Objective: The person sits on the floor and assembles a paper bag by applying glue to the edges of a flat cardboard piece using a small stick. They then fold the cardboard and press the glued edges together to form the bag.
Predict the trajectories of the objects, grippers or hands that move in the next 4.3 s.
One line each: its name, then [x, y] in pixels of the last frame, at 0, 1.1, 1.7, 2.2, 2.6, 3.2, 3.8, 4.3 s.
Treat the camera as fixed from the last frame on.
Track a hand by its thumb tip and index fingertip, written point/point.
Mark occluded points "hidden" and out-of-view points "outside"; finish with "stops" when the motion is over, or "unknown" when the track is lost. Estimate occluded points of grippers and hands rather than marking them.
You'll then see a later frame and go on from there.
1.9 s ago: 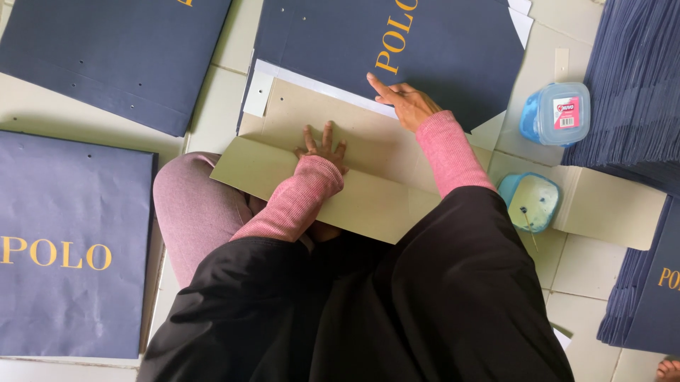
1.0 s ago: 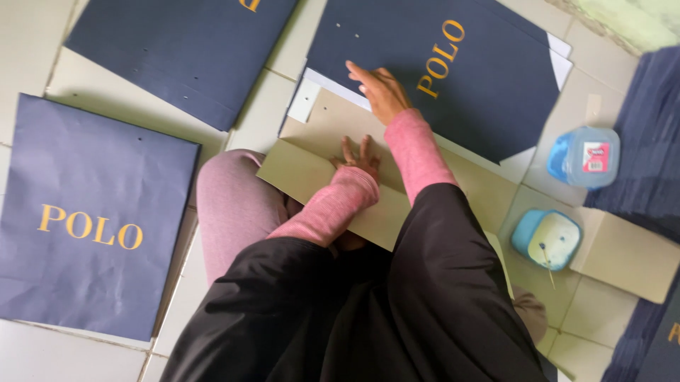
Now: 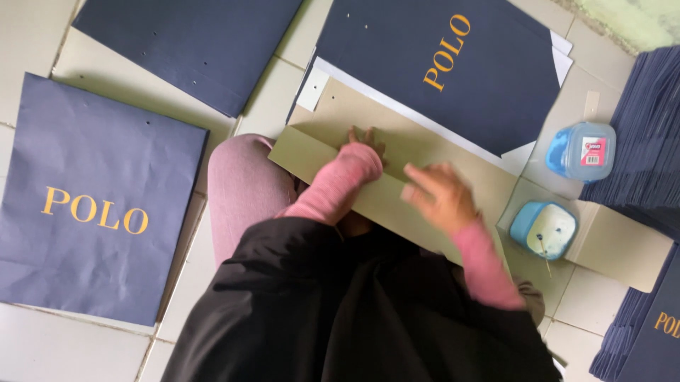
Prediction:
navy POLO paper bag: [423, 111] [447, 84] [445, 82] stops
left hand: [364, 165]/[386, 164] [321, 77]/[320, 74] [313, 82]/[317, 69] [313, 83]/[317, 70] [314, 82]/[318, 68] [317, 79]/[317, 68] [320, 67]/[319, 66] [319, 64]/[318, 67]
right hand: [406, 191]/[408, 171] [416, 109]/[421, 109] [411, 108]/[418, 108] stops

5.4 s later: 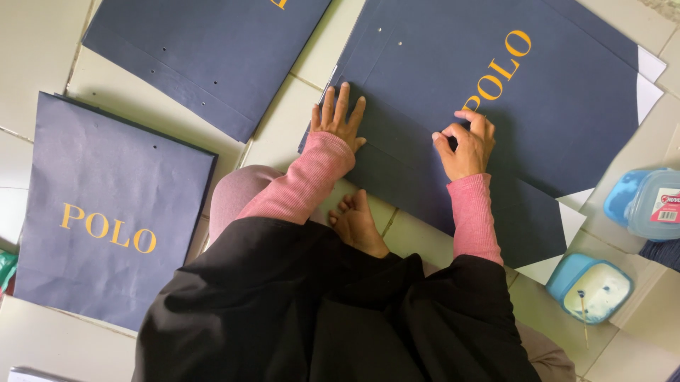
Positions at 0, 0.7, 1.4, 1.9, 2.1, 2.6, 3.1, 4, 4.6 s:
left hand: [360, 141]/[361, 103] [370, 132]/[364, 100] [392, 145]/[395, 109] [394, 145]/[397, 111] [393, 145]/[397, 112] [390, 145]/[396, 113] [426, 168]/[425, 127] [457, 187]/[463, 150] [464, 186]/[468, 153]
right hand: [436, 137]/[447, 141] [437, 137]/[447, 140] [472, 157]/[478, 159] [472, 160]/[478, 162] [471, 161]/[477, 162] [470, 160]/[476, 164] [469, 160]/[476, 162] [524, 194]/[530, 200] [522, 194]/[527, 201]

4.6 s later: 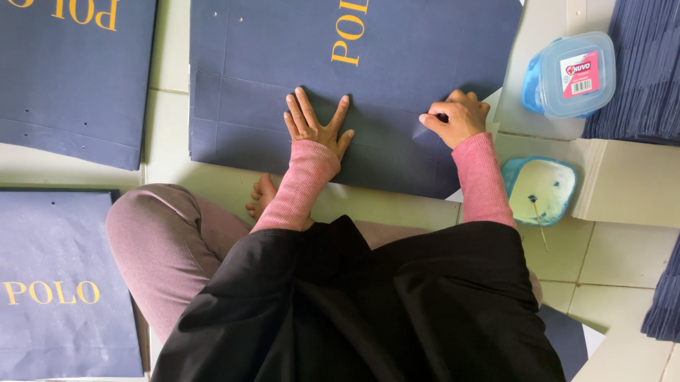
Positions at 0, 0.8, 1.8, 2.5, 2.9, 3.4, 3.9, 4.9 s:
navy POLO paper bag: [346, 64] [345, 62] [333, 59] [329, 64] [329, 64] [329, 63] [330, 65] [315, 65]
left hand: [354, 131]/[346, 98] [351, 132]/[345, 95] [408, 152]/[398, 114] [412, 153]/[410, 119] [411, 153]/[410, 119] [411, 153]/[411, 119] [442, 166]/[449, 134] [223, 99]/[199, 66]
right hand: [425, 119]/[435, 124] [426, 116]/[436, 123] [408, 119]/[421, 123] [461, 136]/[470, 134] [465, 136]/[471, 136] [463, 137]/[474, 138] [461, 138]/[471, 137] [301, 125]/[312, 88]

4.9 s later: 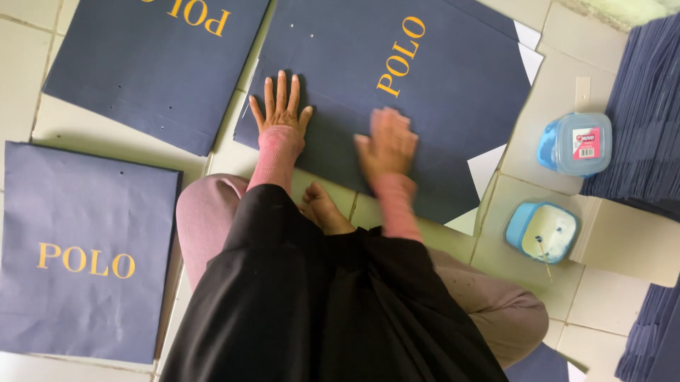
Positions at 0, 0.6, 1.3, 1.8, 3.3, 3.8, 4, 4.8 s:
navy POLO paper bag: [389, 93] [388, 93] [388, 92] [387, 97] [388, 103] [393, 102] [398, 105] [445, 228]
left hand: [308, 106]/[294, 76] [284, 92]/[272, 71] [286, 99]/[266, 67] [285, 104]/[264, 71] [278, 96]/[263, 70] [275, 95]/[266, 87] [271, 84]/[265, 77] [214, 96]/[187, 98]
right hand: [360, 140]/[378, 112] [280, 113]/[289, 79] [366, 134]/[389, 109] [416, 165]/[431, 144] [459, 181]/[498, 180] [482, 175]/[511, 170] [512, 178]/[537, 174] [660, 278]/outside

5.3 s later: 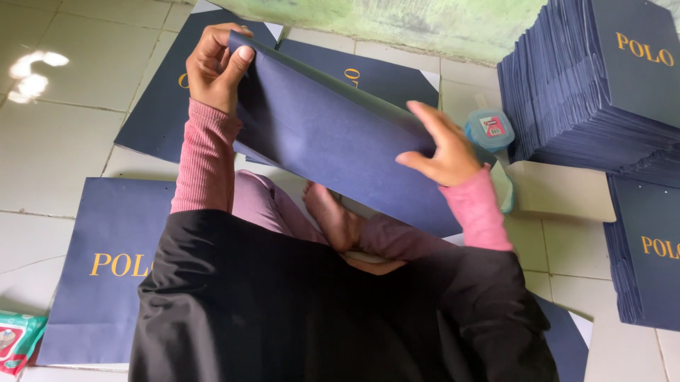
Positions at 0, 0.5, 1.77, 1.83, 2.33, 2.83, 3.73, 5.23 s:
navy POLO paper bag: [351, 143] [326, 127] [344, 125] [345, 121] [361, 125] [372, 105] [359, 124] [340, 150]
left hand: [251, 49]/[245, 48] [207, 53]/[184, 55] [366, 82]/[358, 89] [366, 81]/[358, 89] [387, 86]/[386, 96] unknown
right hand: [399, 156]/[412, 104] [359, 134]/[380, 115] [496, 121]/[496, 121] [514, 126]/[514, 128] [420, 100]/[414, 102] [471, 75]/[459, 69] [361, 178]/[360, 189] [367, 211]/[357, 217]

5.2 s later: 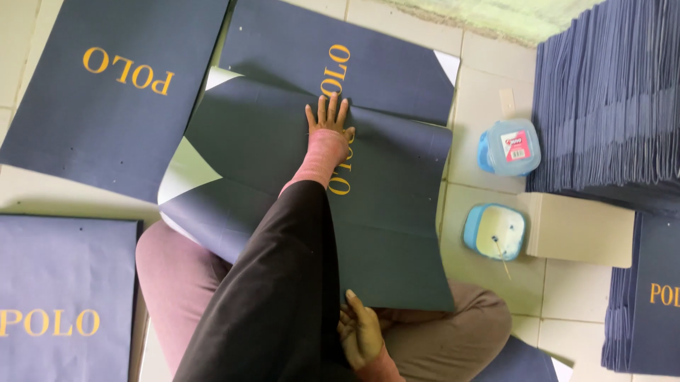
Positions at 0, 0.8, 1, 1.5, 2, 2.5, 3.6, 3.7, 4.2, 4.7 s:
navy POLO paper bag: [319, 191] [315, 197] [312, 201] [313, 207] [323, 203] [318, 214] [338, 120] [340, 121] [340, 125] [328, 126]
left hand: [344, 140]/[348, 103] [351, 126]/[349, 102] [340, 127]/[341, 104] [254, 105]/[245, 83] [244, 106]/[246, 85] [246, 108]/[241, 83] [221, 137]/[210, 124] [223, 129]/[213, 121] [217, 112]/[208, 116] [195, 131]/[194, 136]
right hand: [347, 289]/[333, 295] [359, 172]/[357, 153] [351, 128]/[355, 109] [420, 137]/[444, 124] [253, 110]/[255, 85] [427, 137]/[445, 121] [435, 175]/[452, 166] [441, 164]/[454, 160] [459, 165]/[461, 166] [390, 160]/[399, 135]

